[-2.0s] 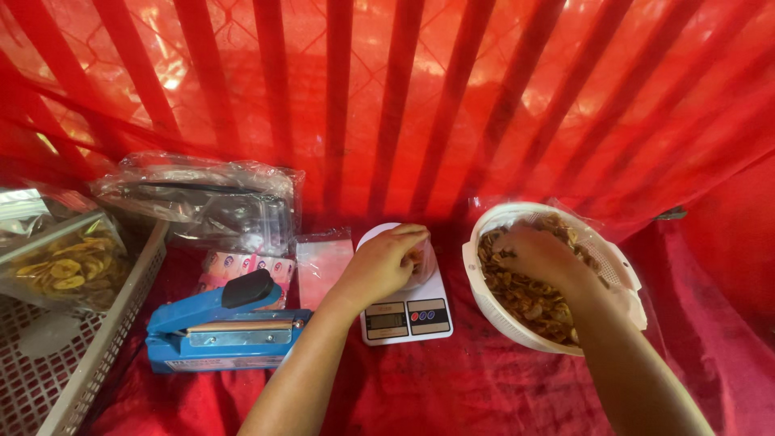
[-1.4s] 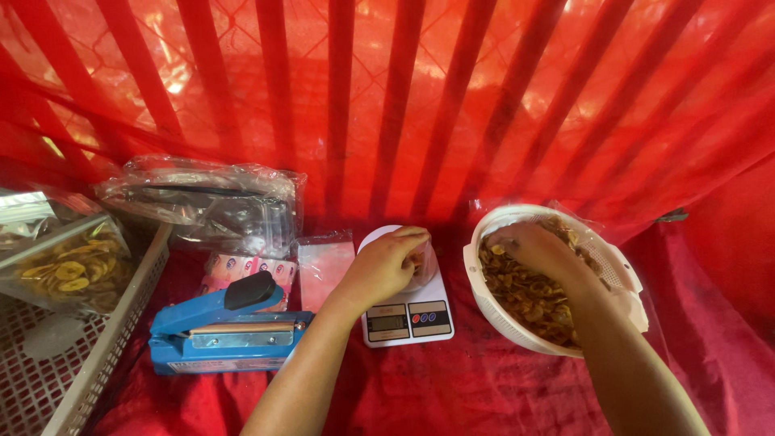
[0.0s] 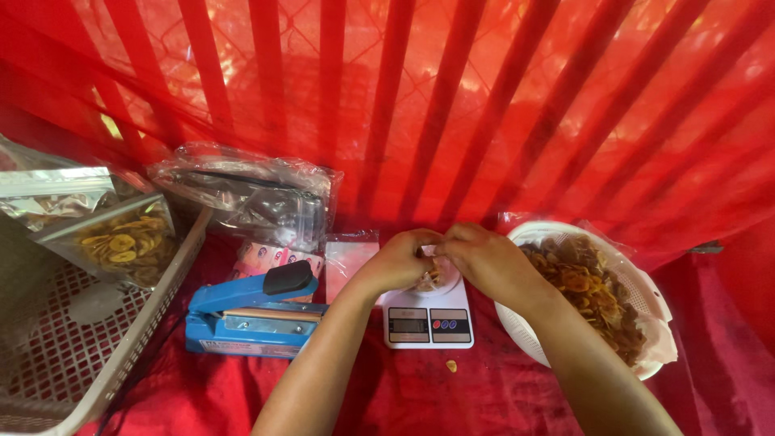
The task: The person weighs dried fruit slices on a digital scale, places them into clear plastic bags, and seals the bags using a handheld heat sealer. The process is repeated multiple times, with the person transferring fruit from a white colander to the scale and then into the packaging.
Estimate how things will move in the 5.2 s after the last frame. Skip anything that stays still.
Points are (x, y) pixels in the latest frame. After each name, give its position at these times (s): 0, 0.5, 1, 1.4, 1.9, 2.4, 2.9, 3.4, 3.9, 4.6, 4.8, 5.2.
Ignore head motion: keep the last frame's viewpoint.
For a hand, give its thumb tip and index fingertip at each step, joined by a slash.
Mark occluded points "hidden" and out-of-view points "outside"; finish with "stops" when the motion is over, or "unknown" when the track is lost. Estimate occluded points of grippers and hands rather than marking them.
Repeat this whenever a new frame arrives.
small clear plastic bag: (436, 271) (437, 253) (443, 264) (441, 264) (438, 261) (440, 265) (435, 263) (429, 267) (440, 267) (435, 242) (421, 238) (424, 240)
handful of dried banana slices: (432, 272) hidden hidden hidden (432, 257) (430, 263) (428, 268) (426, 272) (439, 268) (434, 251) (419, 249) (424, 251)
left hand: (428, 268)/(444, 246) (422, 249)/(430, 244) (426, 278)/(439, 274) (430, 253)/(438, 245) (422, 245)/(432, 235) (420, 272)/(431, 269) (415, 287)/(417, 277) (402, 248)/(402, 242) (409, 252)/(407, 245) (426, 234)/(425, 213) (416, 221)/(413, 198) (405, 240)/(408, 233)
right hand: (449, 260)/(437, 252) (465, 254)/(462, 249) (458, 335)/(459, 337) (457, 356)/(452, 352) (536, 226)/(538, 220) (501, 260)/(488, 247) (455, 293)/(440, 271) (454, 264)/(467, 271) (457, 252)/(471, 253) (481, 228)/(490, 188) (446, 235)/(436, 216) (456, 221)/(445, 219)

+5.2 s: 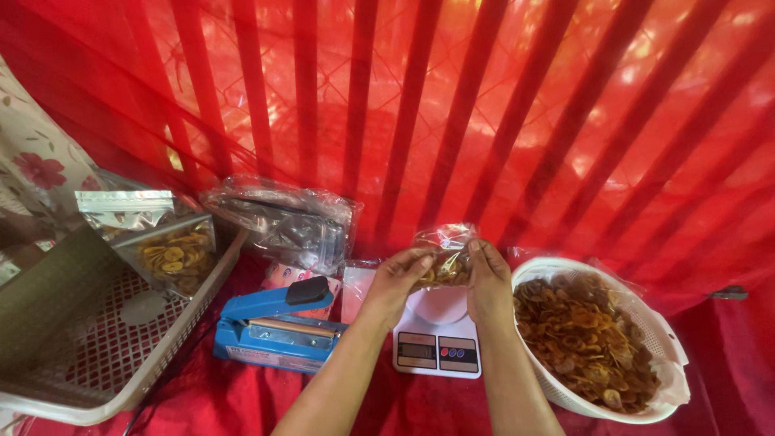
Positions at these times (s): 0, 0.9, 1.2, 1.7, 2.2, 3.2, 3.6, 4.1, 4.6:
small clear plastic bag: (444, 258) (429, 270) (431, 272) (420, 272) (420, 266) (420, 276) (423, 275) (317, 323) (275, 344)
handful of dried banana slices: (443, 269) (428, 282) (430, 281) (417, 283) (419, 274) (419, 290) (425, 292) hidden hidden
left hand: (426, 256)/(429, 251) (406, 251)/(413, 244) (404, 248)/(414, 245) (397, 246)/(407, 244) (399, 246)/(406, 247) (404, 253)/(414, 255) (394, 261)/(404, 260) (292, 352)/(297, 334) (269, 353)/(270, 332)
right hand: (476, 243)/(466, 240) (456, 253)/(448, 248) (457, 252)/(447, 248) (446, 255)/(437, 249) (443, 251)/(436, 244) (449, 255)/(439, 250) (449, 252)/(436, 249) (317, 297)/(307, 284) (297, 349)/(274, 343)

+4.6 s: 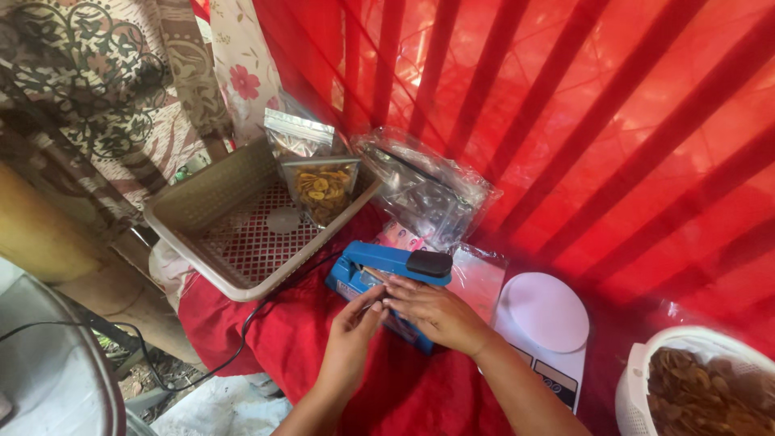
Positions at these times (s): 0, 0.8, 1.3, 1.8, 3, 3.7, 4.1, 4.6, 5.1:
small clear plastic bag: (385, 303) (383, 301) (380, 305) (403, 303) (401, 309) (401, 308) (402, 308) stops
right hand: (404, 316)/(386, 302) (402, 341)/(392, 285) (403, 339)/(393, 292) (433, 285)/(423, 258) (432, 311)/(423, 284) (433, 311)/(423, 289) (432, 313)/(421, 289) (431, 315)/(421, 288) (428, 298)/(417, 274)

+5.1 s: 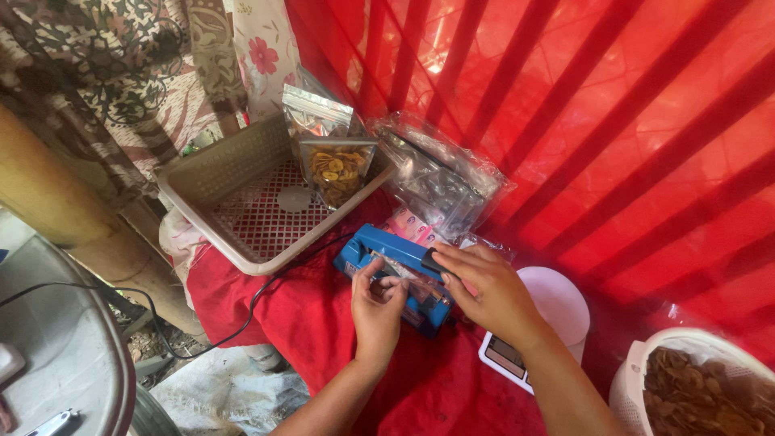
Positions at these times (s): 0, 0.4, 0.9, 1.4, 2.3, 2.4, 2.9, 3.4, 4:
small clear plastic bag: (419, 289) (416, 287) (414, 285) (482, 302) (523, 322) (523, 324) (523, 326) (527, 332) (545, 400)
handful of dried banana slices: hidden hidden hidden (485, 307) (523, 335) (523, 336) (521, 337) (525, 343) (535, 405)
left hand: (404, 284)/(385, 261) (401, 282)/(383, 261) (400, 289)/(381, 266) (476, 287)/(454, 263) (522, 313)/(519, 298) (522, 315)/(518, 299) (523, 317)/(518, 303) (526, 323)/(522, 313) (534, 387)/(531, 381)
right hand: (444, 279)/(435, 254) (444, 278)/(430, 253) (453, 282)/(449, 239) (504, 293)/(492, 288) (563, 307)/(554, 308) (563, 308)/(555, 311) (561, 307)/(552, 312) (564, 312)/(559, 316) (541, 308)/(530, 300)

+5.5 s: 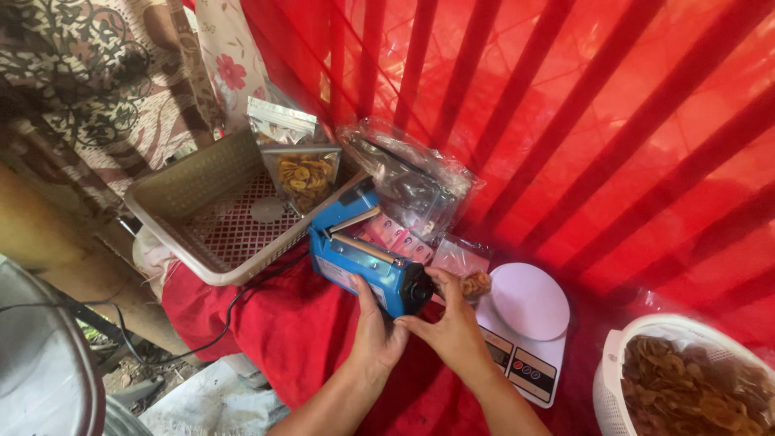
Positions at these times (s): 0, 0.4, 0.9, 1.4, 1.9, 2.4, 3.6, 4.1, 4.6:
small clear plastic bag: (472, 281) (472, 281) (472, 281) (472, 281) (472, 281) (472, 281) (463, 287) (541, 276) (653, 321)
blue heat sealer: (364, 258) (363, 256) (364, 255) (363, 255) (364, 256) (366, 258) (374, 275) stops
handful of dried banana slices: (475, 285) (475, 285) (475, 285) (475, 285) (475, 285) (475, 285) (460, 289) (540, 283) hidden
left hand: (353, 277)/(393, 264) (347, 273)/(391, 262) (347, 273)/(392, 263) (346, 274)/(392, 263) (348, 275)/(392, 264) (349, 277)/(392, 266) (443, 319)/(461, 305) (515, 270)/(511, 256) (662, 314)/(643, 314)
right hand: (399, 319)/(430, 267) (419, 304)/(419, 281) (421, 302)/(418, 284) (422, 303)/(418, 284) (427, 302)/(421, 286) (417, 316)/(428, 272) (469, 273)/(486, 257) (566, 265)/(570, 251) (657, 330)/(668, 316)

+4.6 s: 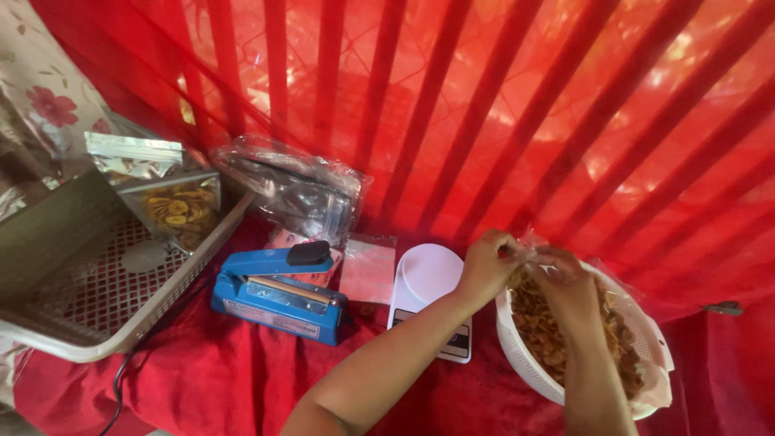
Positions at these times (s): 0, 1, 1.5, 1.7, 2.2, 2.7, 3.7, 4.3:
small clear plastic bag: (528, 258) (560, 267) (566, 275) (570, 279) (582, 280) (582, 283) (579, 282) (591, 274)
left hand: (531, 250)/(519, 254) (554, 257)/(553, 255) (557, 279)/(556, 271) (559, 282)/(573, 268) (564, 276)/(557, 264) (564, 278)/(573, 265) (579, 275)/(587, 272) (582, 281)/(585, 274)
right hand: (531, 264)/(537, 250) (568, 272)/(572, 262) (576, 264)/(577, 263) (583, 266)/(585, 264) (612, 267)/(614, 261) (605, 280)/(602, 270) (601, 290)/(597, 271) (624, 280)/(617, 268)

